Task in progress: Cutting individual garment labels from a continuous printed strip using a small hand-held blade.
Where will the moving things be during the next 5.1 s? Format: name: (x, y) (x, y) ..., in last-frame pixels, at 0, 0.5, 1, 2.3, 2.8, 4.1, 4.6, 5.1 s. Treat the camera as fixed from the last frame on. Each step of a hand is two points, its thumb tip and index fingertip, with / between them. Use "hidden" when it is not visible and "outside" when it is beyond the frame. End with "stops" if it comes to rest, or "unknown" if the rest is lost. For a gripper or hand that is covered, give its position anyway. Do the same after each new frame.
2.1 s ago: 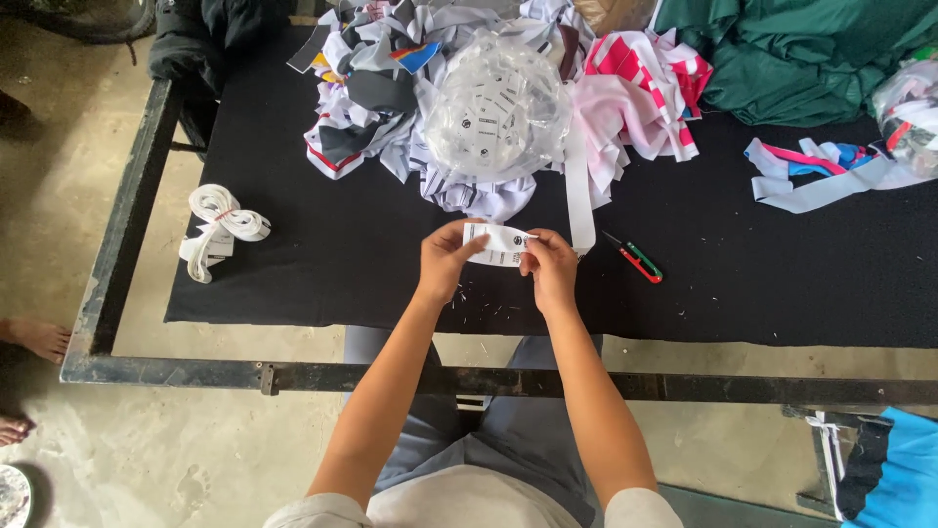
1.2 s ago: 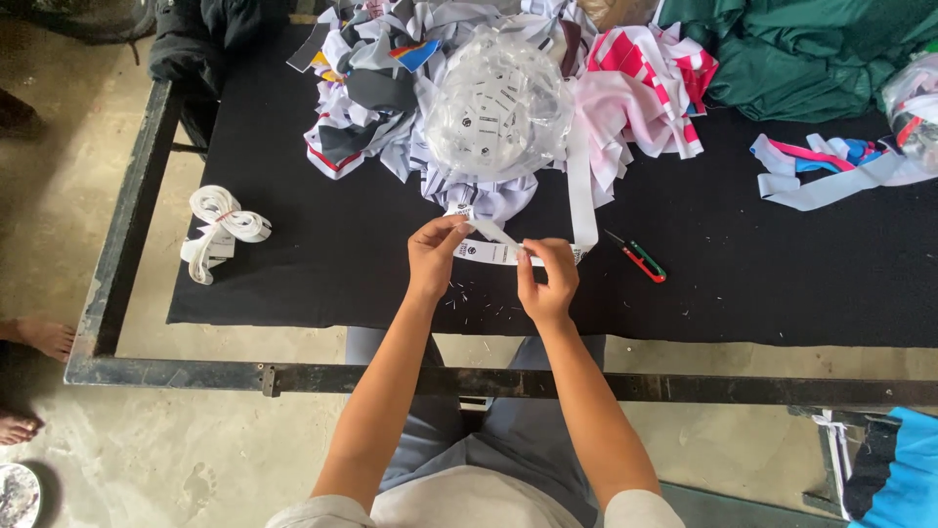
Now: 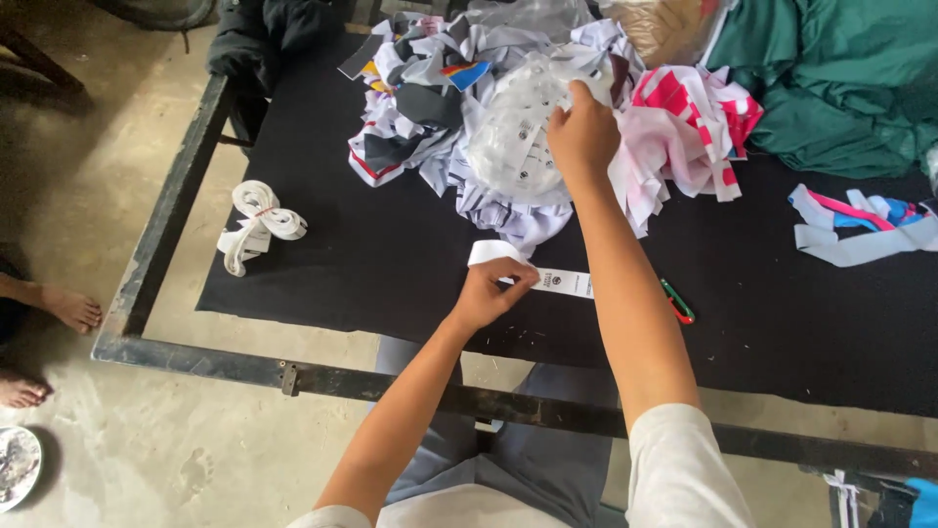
long white printed label strip: (563, 282) (597, 284) (589, 288) (576, 252) (594, 252) (535, 260) (542, 254) (551, 252)
cut white garment label: (592, 89) (522, 149) stops
left hand: (534, 278)/(536, 280) (534, 273)/(534, 277) (516, 259)/(523, 266) (448, 233)/(424, 235) (486, 245)/(482, 236) (436, 230)/(427, 224) (430, 245)/(418, 247) (437, 240)/(422, 235)
right hand: (564, 112)/(569, 88) (533, 257)/(538, 220) (545, 274)/(532, 239) (667, 273)/(682, 264) (596, 265)/(626, 253) (573, 269)/(569, 265) (596, 265)/(593, 259) (619, 268)/(612, 268)

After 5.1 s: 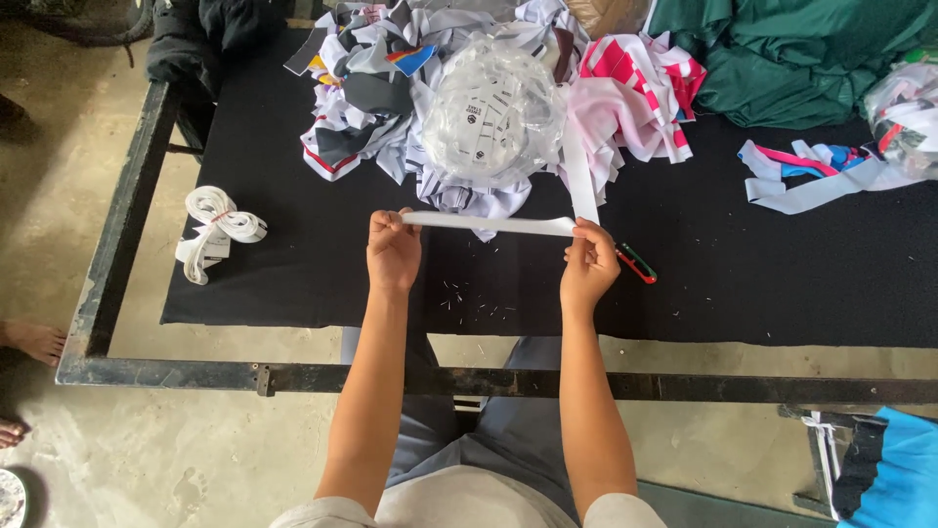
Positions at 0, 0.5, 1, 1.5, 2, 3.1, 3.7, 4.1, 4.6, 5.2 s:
long white printed label strip: (513, 224) (515, 223) (514, 242) (521, 256) (521, 259) (525, 220) (537, 226) (544, 224) (541, 224) (532, 225)
red and green thread snips: (633, 261) (633, 261) (633, 261) (620, 249) (562, 246) (589, 247) (510, 262) (543, 248) (529, 248) (507, 240)
left hand: (401, 224)/(385, 220) (409, 219)/(395, 218) (388, 218)/(379, 198) (393, 212)/(386, 206) (443, 221)/(442, 220) (432, 217)/(434, 222) (458, 228)/(449, 212) (473, 238)/(476, 223) (489, 262)/(489, 222) (467, 239)/(462, 216)
right hand: (580, 234)/(573, 234) (587, 235)/(579, 232) (584, 240)/(596, 218) (622, 257)/(635, 246) (561, 235)/(568, 234) (573, 229)/(594, 221) (493, 260)/(508, 216) (509, 247)/(518, 208) (501, 249)/(513, 229) (508, 240)/(502, 234)

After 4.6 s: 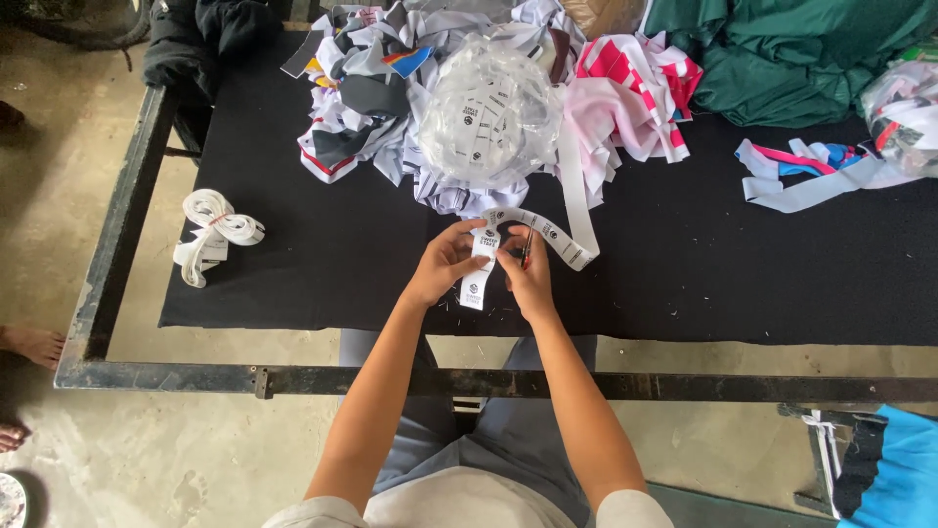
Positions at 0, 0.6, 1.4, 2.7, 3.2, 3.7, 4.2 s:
red and green thread snips: (526, 249) (507, 242) (531, 253) (523, 251) hidden hidden hidden
left hand: (487, 263)/(487, 223) (466, 240)/(460, 217) (481, 254)/(476, 223) (493, 266)/(497, 234) stops
right hand: (499, 250)/(511, 229) (507, 241)/(500, 235) (517, 240)/(520, 257) (513, 240)/(511, 264) stops

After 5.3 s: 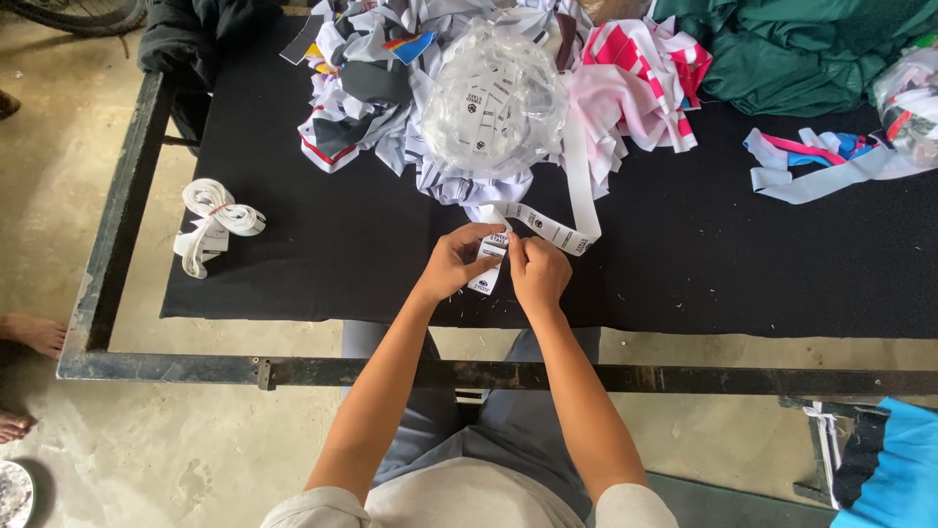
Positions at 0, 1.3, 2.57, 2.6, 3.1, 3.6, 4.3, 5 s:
left hand: (497, 262)/(503, 230) (501, 266)/(498, 217) (500, 258)/(486, 207) (500, 257)/(486, 206) (487, 241)/(472, 200) (496, 250)/(482, 208) (481, 237)/(464, 199) (477, 234)/(459, 198)
right hand: (511, 235)/(518, 260) (516, 233)/(521, 260) (503, 249)/(508, 241) stops

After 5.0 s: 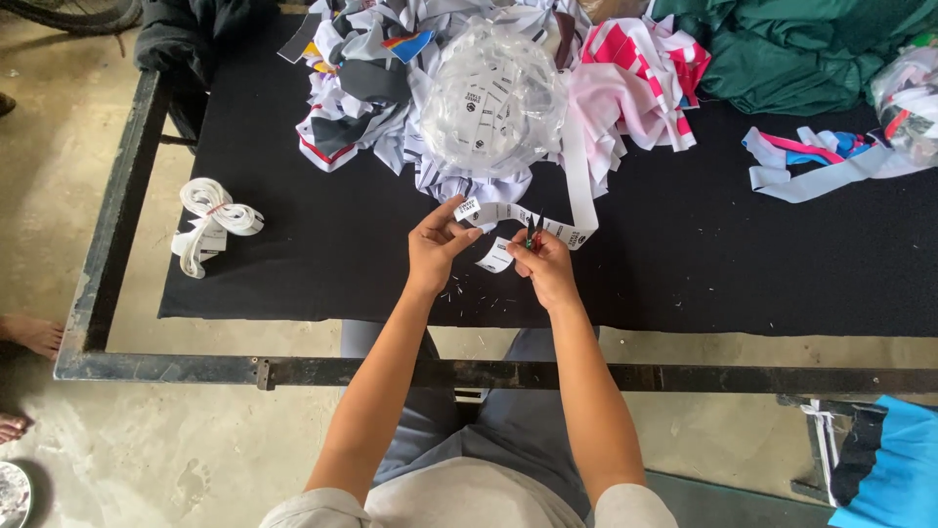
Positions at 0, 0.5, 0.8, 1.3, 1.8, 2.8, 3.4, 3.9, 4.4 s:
long white printed label strip: (550, 226) (529, 219) (508, 214) (546, 233) (534, 235) (569, 236) (560, 250) stops
red and green thread snips: (532, 235) (555, 229) (535, 232) (542, 159) (481, 80) (528, 243) (520, 247) stops
cut white garment label: (497, 257) (512, 247) (504, 256) (507, 187) (472, 119) stops
left hand: (477, 233)/(459, 197) (486, 230)/(483, 212) (508, 251)/(501, 240) (496, 233)/(498, 233) (492, 232)/(495, 232) (491, 235)/(479, 202) (495, 239)/(490, 239) (460, 219)/(470, 234) (489, 231)/(488, 235)
right hand: (506, 246)/(513, 239) (528, 237)/(534, 230) (509, 237)/(514, 221) (521, 164)/(532, 161) (482, 92)/(485, 87) (514, 228)/(513, 222) (493, 246)/(492, 244) stops

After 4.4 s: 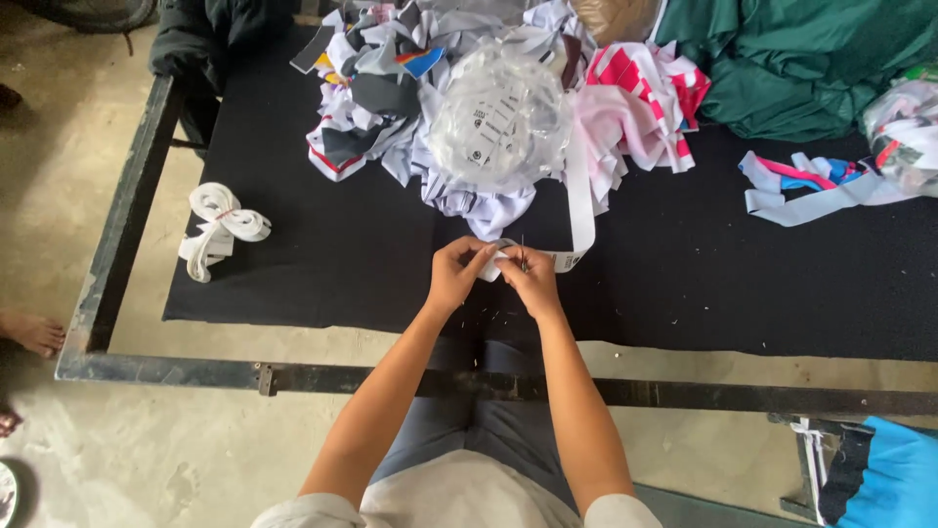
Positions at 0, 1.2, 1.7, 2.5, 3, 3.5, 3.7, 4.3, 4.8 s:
long white printed label strip: (561, 261) (562, 263) (563, 262) (567, 263) (568, 250) (546, 246) (546, 247) (545, 245) (554, 241)
red and green thread snips: (523, 258) (518, 261) (517, 257) (531, 257) (524, 247) (497, 259) (491, 256) (492, 254) (535, 261)
left hand: (495, 246)/(494, 249) (484, 244)/(480, 255) (494, 244)/(492, 246) (490, 241)/(491, 247) (478, 238)/(482, 241) (464, 233)/(465, 232) stops
right hand: (498, 259)/(499, 260) (496, 261)/(498, 267) (496, 260)/(496, 263) (503, 256)/(501, 254) (513, 249)/(525, 228) (491, 264)/(495, 241) (487, 263)/(491, 245) (490, 260)/(491, 247) (503, 258)/(518, 234)

